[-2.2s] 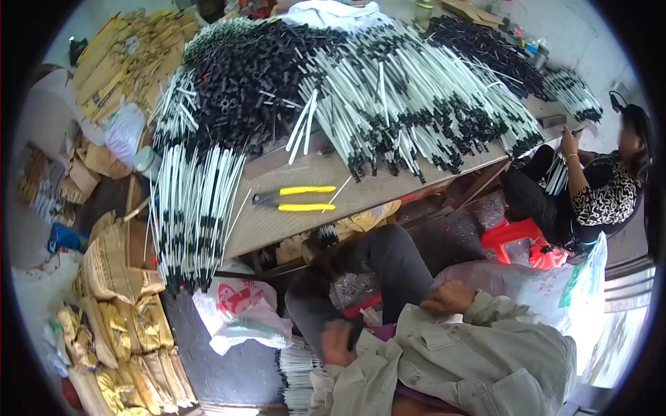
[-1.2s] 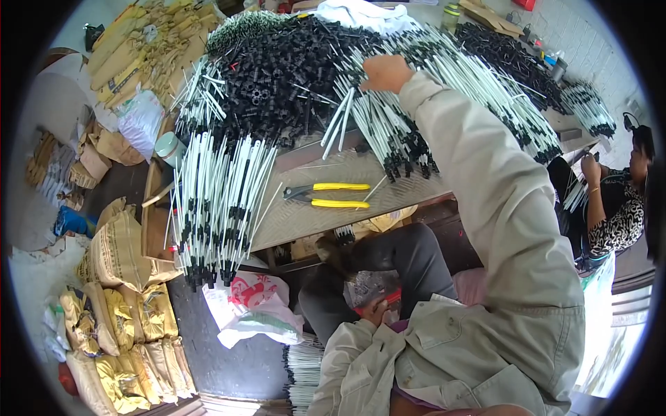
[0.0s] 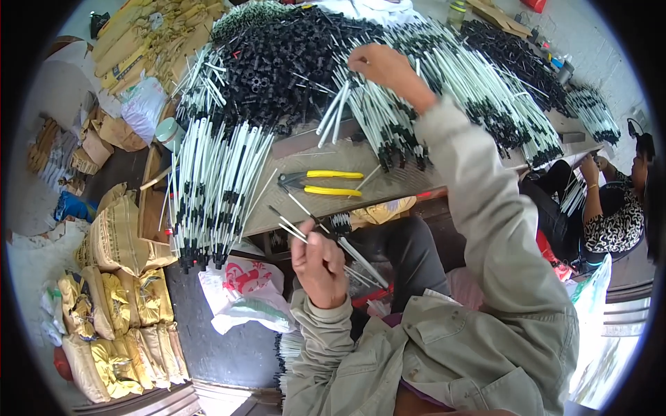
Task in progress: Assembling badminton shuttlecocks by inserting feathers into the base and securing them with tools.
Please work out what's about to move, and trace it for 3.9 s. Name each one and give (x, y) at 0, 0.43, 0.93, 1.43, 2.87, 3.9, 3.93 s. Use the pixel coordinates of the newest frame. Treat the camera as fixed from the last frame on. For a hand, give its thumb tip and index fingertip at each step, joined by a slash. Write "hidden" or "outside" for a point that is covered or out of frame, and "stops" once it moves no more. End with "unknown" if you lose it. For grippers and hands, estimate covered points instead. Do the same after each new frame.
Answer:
bundle of white ribs with black tips: (328, 248) (312, 268) (312, 253) (347, 255) (403, 238) (383, 249) (384, 247)
left hand: (310, 237)/(310, 218) (307, 257)/(315, 248) (299, 234)/(309, 221) (322, 232)/(330, 231) (388, 203)/(401, 193) (361, 221)/(378, 227) (362, 220)/(379, 226)
right hand: (354, 64)/(353, 63) (361, 38)/(366, 35) (403, 157)/(397, 166) (366, 228)/(367, 227) (526, 219)/(525, 211) (477, 44)/(478, 43) (474, 51)/(475, 47)

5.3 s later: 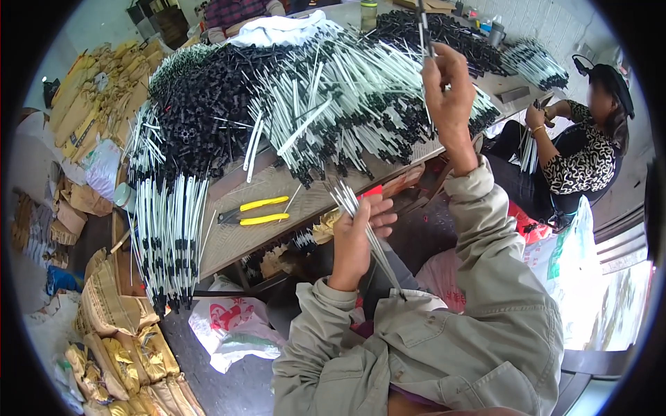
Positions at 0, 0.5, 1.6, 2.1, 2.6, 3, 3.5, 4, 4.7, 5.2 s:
bundle of white ribs with black tips: (364, 229) (389, 199) (330, 240) (271, 275) (261, 309) (317, 277) (284, 277) (274, 295) (296, 293) (297, 277)
left hand: (362, 202)/(376, 198) (373, 141)/(383, 145) (352, 247)/(353, 237) (278, 265)/(270, 255) (227, 297)/(224, 285) (292, 257)/(299, 240) (260, 265)/(263, 252) (265, 294)/(264, 280) (287, 277)/(292, 266) (284, 258)/(292, 247)
right hand: (427, 64)/(433, 51) (408, 140)/(403, 134) (332, 214)/(333, 213) (309, 269)/(318, 262) (431, 240)/(416, 243) (524, 265)/(492, 272) (316, 243)/(317, 240) (280, 88)/(289, 81) (276, 96)/(279, 91) (344, 75)/(338, 84)

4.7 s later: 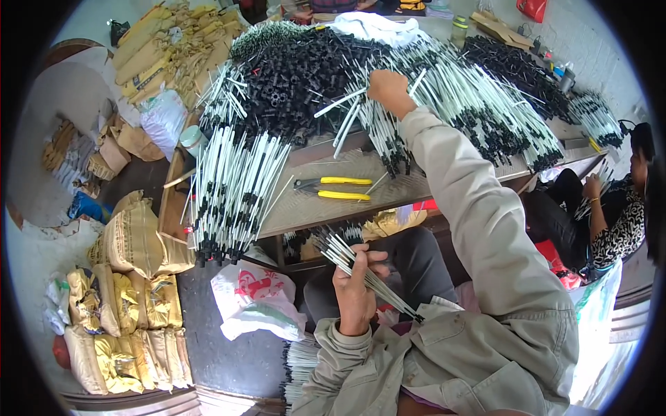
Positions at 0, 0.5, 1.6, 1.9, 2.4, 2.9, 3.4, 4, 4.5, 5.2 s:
bundle of white ribs with black tips: (362, 272) (363, 259) (324, 274) (340, 262) (344, 252) (336, 240) (330, 263) (346, 255) (346, 245) (367, 242)
left hand: (359, 255)/(365, 246) (357, 237)/(365, 229) (305, 278)/(316, 261) (348, 257)/(342, 231) (335, 232)/(333, 216) (332, 219)/(332, 206) (319, 248)/(317, 237) (362, 254)/(360, 240) (360, 241)/(362, 225) (388, 253)/(388, 242)
right hand: (375, 87)/(378, 84) (475, 86)/(465, 92) (376, 82)/(387, 77) (409, 56)/(410, 59) (411, 36)/(417, 38) (379, 243)/(384, 236) (363, 207)/(362, 194) (345, 149)/(336, 136) (337, 146)/(334, 145) (379, 243)/(378, 236)

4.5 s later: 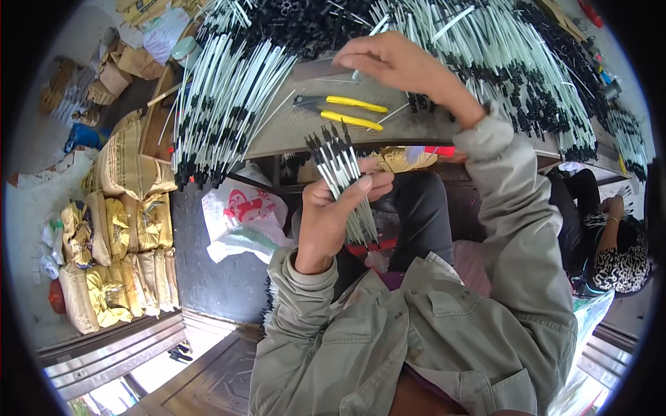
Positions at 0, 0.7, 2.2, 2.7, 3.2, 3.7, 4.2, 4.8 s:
bundle of white ribs with black tips: (346, 182) (372, 184) (305, 238) (311, 218) (303, 293) (319, 290) (392, 306) (389, 324)
yellow-handled pliers: (337, 109) (337, 109) (337, 109) (337, 109) (337, 109) (421, 111) (408, 112) (408, 112)
left hand: (364, 181)/(370, 161) (396, 202)/(397, 189) (350, 249)/(348, 224) (348, 230)/(352, 208) (346, 325)/(357, 291) (361, 313)/(364, 281) (409, 317)/(416, 281) (374, 387)/(421, 361)
right hand: (353, 61)/(349, 60) (388, 189)/(388, 180) (408, 130)/(403, 120) (409, 152)/(402, 142) (342, 135)/(344, 103) (382, 154)/(371, 135) (393, 246)/(349, 263) (453, 302)/(358, 238)

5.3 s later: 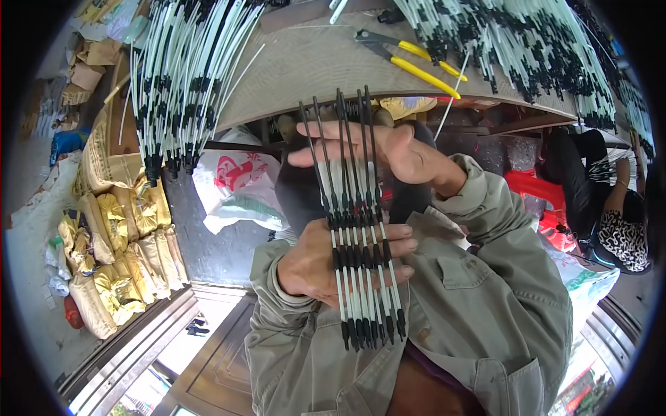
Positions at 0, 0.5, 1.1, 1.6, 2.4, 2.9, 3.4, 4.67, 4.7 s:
bundle of white ribs with black tips: (356, 239) (333, 237) (330, 175) (315, 87) (310, 89) (304, 91) (305, 87) (295, 81) (294, 82)
thin metal wire: hidden hidden hidden hidden hidden (316, 2) (324, 99) hidden hidden
left hand: (379, 280)/(406, 265) (350, 288)/(392, 265) (337, 215)/(373, 195) (336, 121)/(345, 109) (334, 120)/(344, 99) (320, 106)/(333, 86) (307, 111)/(314, 93) (299, 114)/(297, 105) (297, 115)/(294, 99)
right hand: (411, 139)/(306, 132) (366, 194)/(328, 140) (391, 67)/(312, 96) outside (324, 29)/(328, 28) outside (364, 90)/(344, 75) (348, 99)/(325, 80) (347, 99)/(325, 81)

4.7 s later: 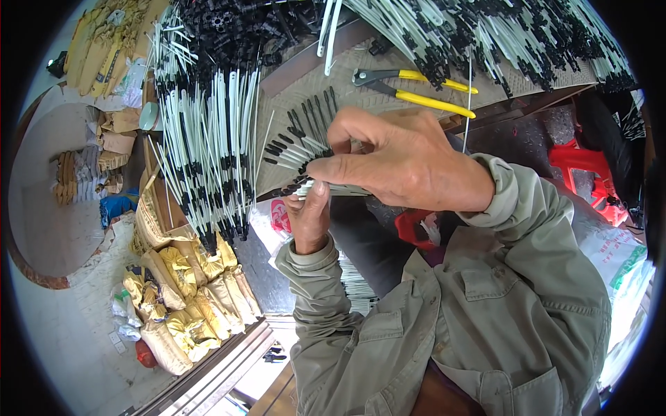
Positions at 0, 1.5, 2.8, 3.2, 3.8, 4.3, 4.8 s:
bundle of white ribs with black tips: (307, 151) (314, 157) (314, 156) (307, 159) (317, 160) (319, 156) (324, 158)
thin metal wire: hidden hidden hidden hidden (310, 181) (313, 168) (330, 170)
left hand: (318, 183)/(313, 165) (322, 187)/(331, 171) (326, 197)/(337, 169) (320, 207)/(331, 172) (351, 183)/(352, 161) (346, 175)/(350, 157) (354, 180)/(357, 161)
right hand: (353, 169)/(325, 165) (351, 163)/(328, 160) (339, 171)/(324, 158) (340, 165)/(317, 160) (448, 201)/(450, 191) (472, 203)/(475, 186) (337, 140)/(303, 117)

